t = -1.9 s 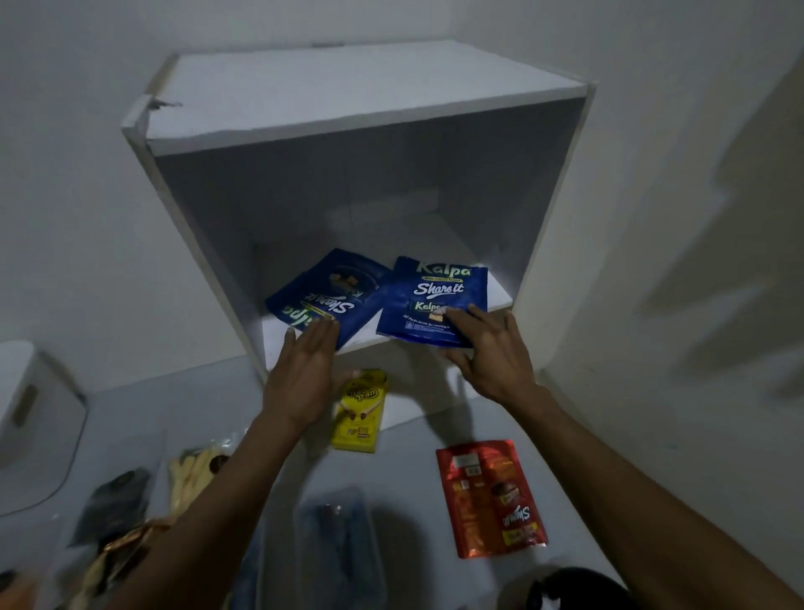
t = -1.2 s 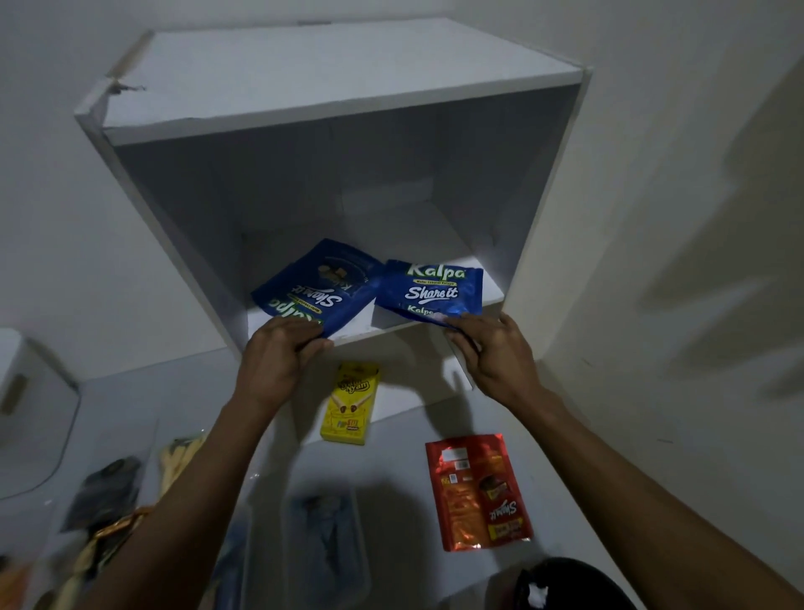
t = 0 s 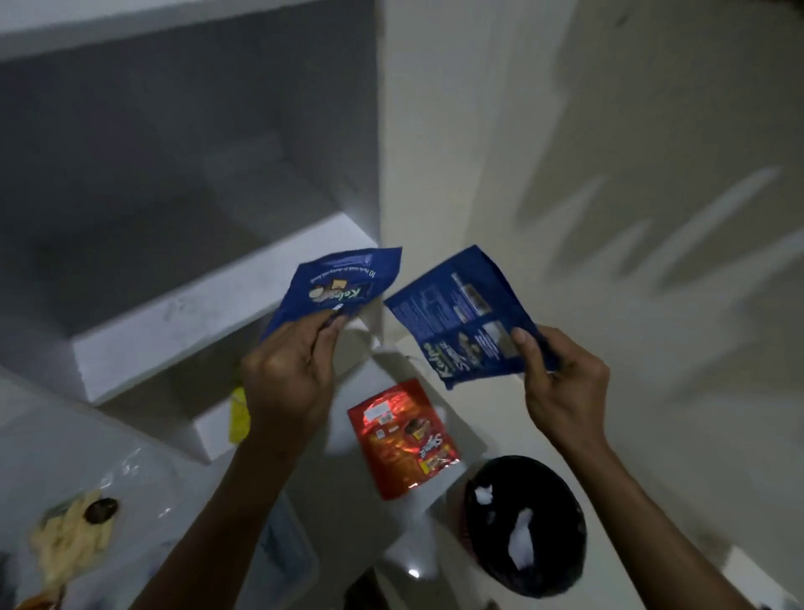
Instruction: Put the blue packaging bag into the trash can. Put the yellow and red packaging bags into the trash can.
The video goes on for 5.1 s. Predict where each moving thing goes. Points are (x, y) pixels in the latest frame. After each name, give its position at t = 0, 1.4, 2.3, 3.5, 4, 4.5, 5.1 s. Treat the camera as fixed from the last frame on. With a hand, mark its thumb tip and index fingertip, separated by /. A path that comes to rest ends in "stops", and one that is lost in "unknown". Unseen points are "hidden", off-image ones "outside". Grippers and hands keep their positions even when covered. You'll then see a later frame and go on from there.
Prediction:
blue Kalpa snack bag: (333, 289) (558, 507) hidden hidden hidden hidden hidden
blue Kalpa snack bag: (465, 319) (535, 530) (509, 527) stops
yellow snack box: (239, 415) (239, 415) (239, 415) (259, 403) (292, 399) (466, 412) (499, 478)
red snack bag: (403, 436) (403, 436) (403, 436) (405, 452) (409, 440) (557, 420) (570, 520)
left hand: (331, 323)/(328, 313) (563, 502)/(542, 497) (438, 446)/(417, 436) (286, 420)/(236, 422) (325, 429)/(293, 420) (555, 474)/(525, 451) (594, 524)/(564, 510)
right hand: (522, 335)/(515, 329) (608, 531)/(618, 531) (530, 414)/(530, 398) (399, 404)/(406, 387) (441, 403)/(443, 409) (668, 437)/(653, 437) (676, 534)/(662, 530)

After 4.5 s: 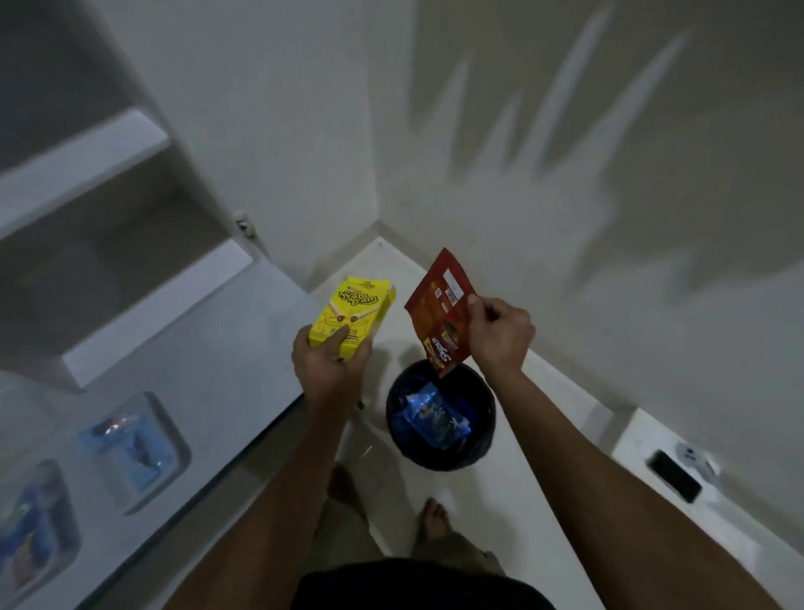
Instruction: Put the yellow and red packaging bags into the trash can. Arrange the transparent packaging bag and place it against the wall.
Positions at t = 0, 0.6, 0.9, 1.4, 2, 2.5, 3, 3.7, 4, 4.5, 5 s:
yellow snack box: (352, 316) (412, 377) (426, 392) (423, 409) (423, 409) (423, 409) (423, 409) (423, 409) (423, 409) (423, 409) hidden
red snack bag: (442, 312) (480, 404) (465, 411) (446, 427) (446, 427) (446, 427) (446, 427) (446, 427) (446, 427) (446, 427) hidden
left hand: (369, 339)/(351, 326) (440, 387)/(422, 382) (455, 394)/(432, 377) (440, 383)/(417, 367) (366, 395)/(337, 376) outside outside outside outside outside outside
right hand: (475, 291)/(472, 296) (515, 385)/(508, 385) (498, 380)/(510, 382) (513, 375)/(522, 375) (445, 360)/(455, 346) (138, 573)/(162, 526) outside outside outside outside outside

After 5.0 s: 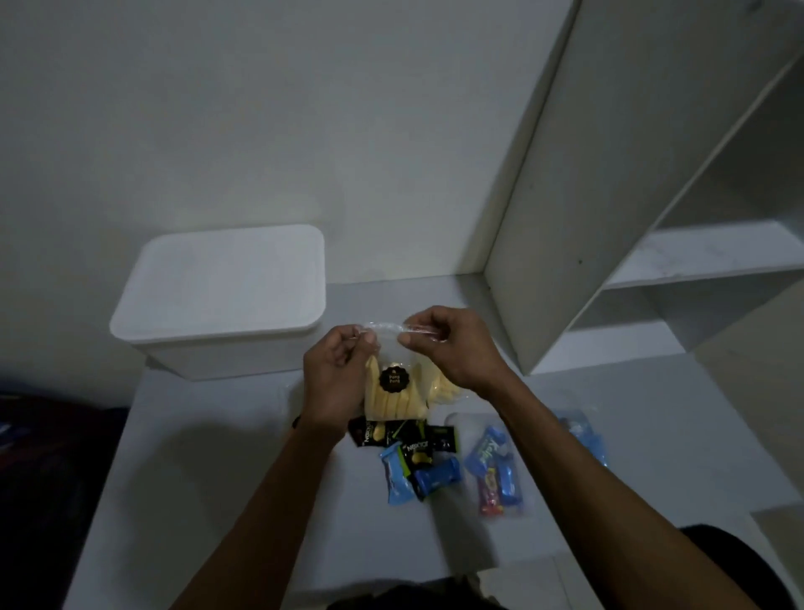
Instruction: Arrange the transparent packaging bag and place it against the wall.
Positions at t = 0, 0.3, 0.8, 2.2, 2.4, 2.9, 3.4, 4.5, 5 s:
clear bag of yellow sticks: (394, 377) (413, 351) (421, 338) (424, 334) (421, 332) (419, 328) (422, 333) (420, 351) (409, 330)
left hand: (372, 338)/(373, 338) (395, 301)/(401, 304) (401, 293)/(407, 292) (401, 292)/(405, 292) (398, 291)/(401, 290) (388, 282)/(393, 283) (401, 282)/(411, 286) (413, 301)/(419, 305) (412, 311)/(419, 320)
right hand: (402, 336)/(407, 327) (406, 302)/(408, 305) (417, 292)/(420, 297) (443, 288)/(452, 293) (448, 285)/(449, 292) (454, 277)/(450, 285) (439, 279)/(432, 296) (422, 308)/(419, 317) (428, 318)/(423, 327)

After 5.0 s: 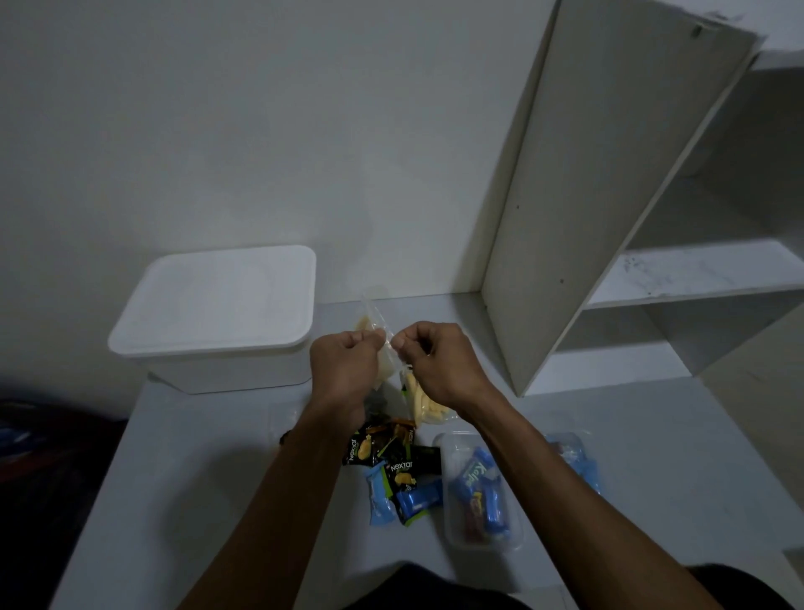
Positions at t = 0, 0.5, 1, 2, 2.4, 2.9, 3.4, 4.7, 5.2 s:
clear bag of yellow sticks: (381, 348) (376, 366) (357, 375) (373, 287) (372, 278) (363, 281) stops
clear bag of orange snacks: hidden hidden hidden hidden hidden (283, 405) (278, 438) (283, 397) (251, 376)
left hand: (382, 330)/(389, 339) (358, 322)/(363, 320) (330, 336)/(336, 339) (352, 275)/(348, 272) (354, 266)/(348, 269) (359, 311)/(358, 318) (272, 449)/(252, 451) (269, 338)/(275, 338) (239, 316)/(248, 318)
right hand: (398, 337)/(395, 346) (412, 334)/(407, 345) (395, 346)/(394, 351) (390, 274)/(391, 277) (388, 263)/(393, 266) (383, 321)/(387, 319) (301, 455)/(307, 439) (325, 380)/(328, 385) (298, 343)/(311, 334)

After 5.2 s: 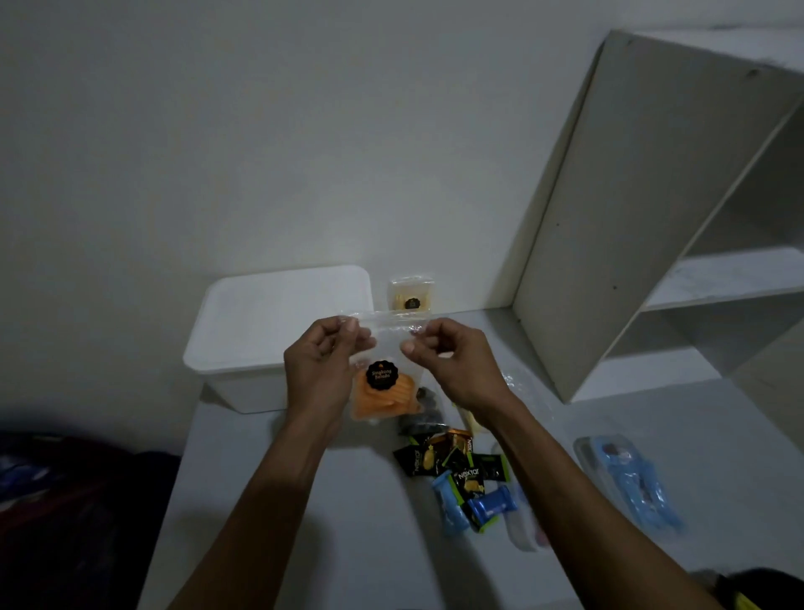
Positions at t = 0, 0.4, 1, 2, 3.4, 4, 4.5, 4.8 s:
left hand: (353, 322)/(356, 324) (353, 319)/(358, 322) (350, 314)/(352, 319) (367, 322)/(365, 322) (373, 312)/(364, 322) (362, 323)/(370, 341) (374, 351)/(381, 366) (366, 335)/(362, 336)
right hand: (405, 345)/(412, 338) (368, 312)/(370, 311) (377, 308)/(381, 313) (399, 317)/(407, 324) (396, 322)/(400, 339) (392, 343)/(390, 358) (396, 351)/(392, 364) (411, 350)/(409, 362)

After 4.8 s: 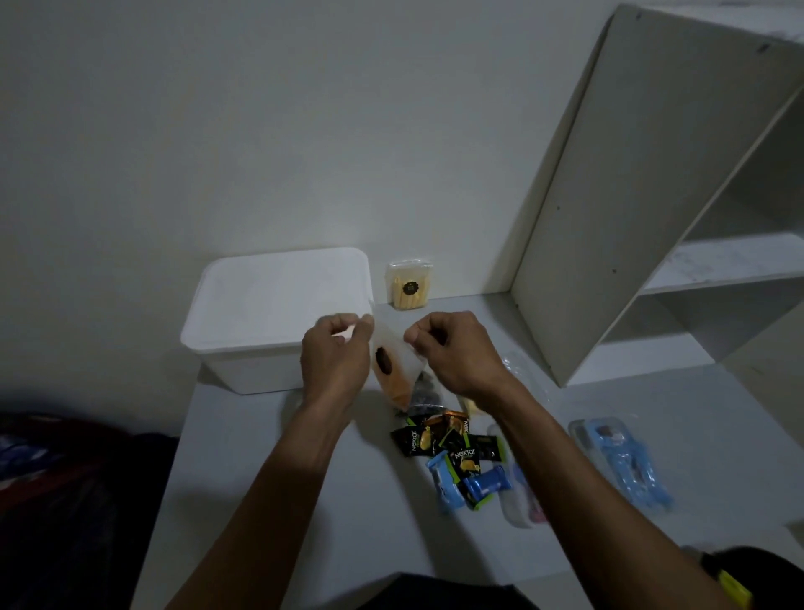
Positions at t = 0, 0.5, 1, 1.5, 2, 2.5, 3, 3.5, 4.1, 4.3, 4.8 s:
clear bag of orange snacks: (393, 362) (440, 365) (472, 323) (480, 272) (473, 267) (470, 270) (470, 270) (470, 270) (470, 270) (470, 270) hidden
clear bag of dark cookies: (428, 394) (428, 394) (428, 394) (428, 394) (428, 394) (428, 394) (411, 384) (426, 346) (439, 320) (438, 326) (463, 326)
left hand: (365, 314)/(361, 315) (415, 317)/(417, 319) (447, 296)/(448, 295) (460, 265)/(460, 263) (456, 259)/(452, 264) (417, 324)/(401, 326) (409, 379)/(404, 384) (418, 345)/(419, 346) (397, 268)/(400, 265) (426, 263)/(428, 266) (453, 262)/(456, 263)
right hand: (410, 330)/(408, 341) (480, 328)/(479, 330) (503, 298)/(500, 304) (497, 265)/(499, 270) (489, 262)/(494, 263) (457, 331)/(454, 325) (429, 372)/(435, 355) (449, 307)/(447, 303) (467, 278)/(462, 286) (488, 266)/(485, 272) (470, 268)/(474, 274)

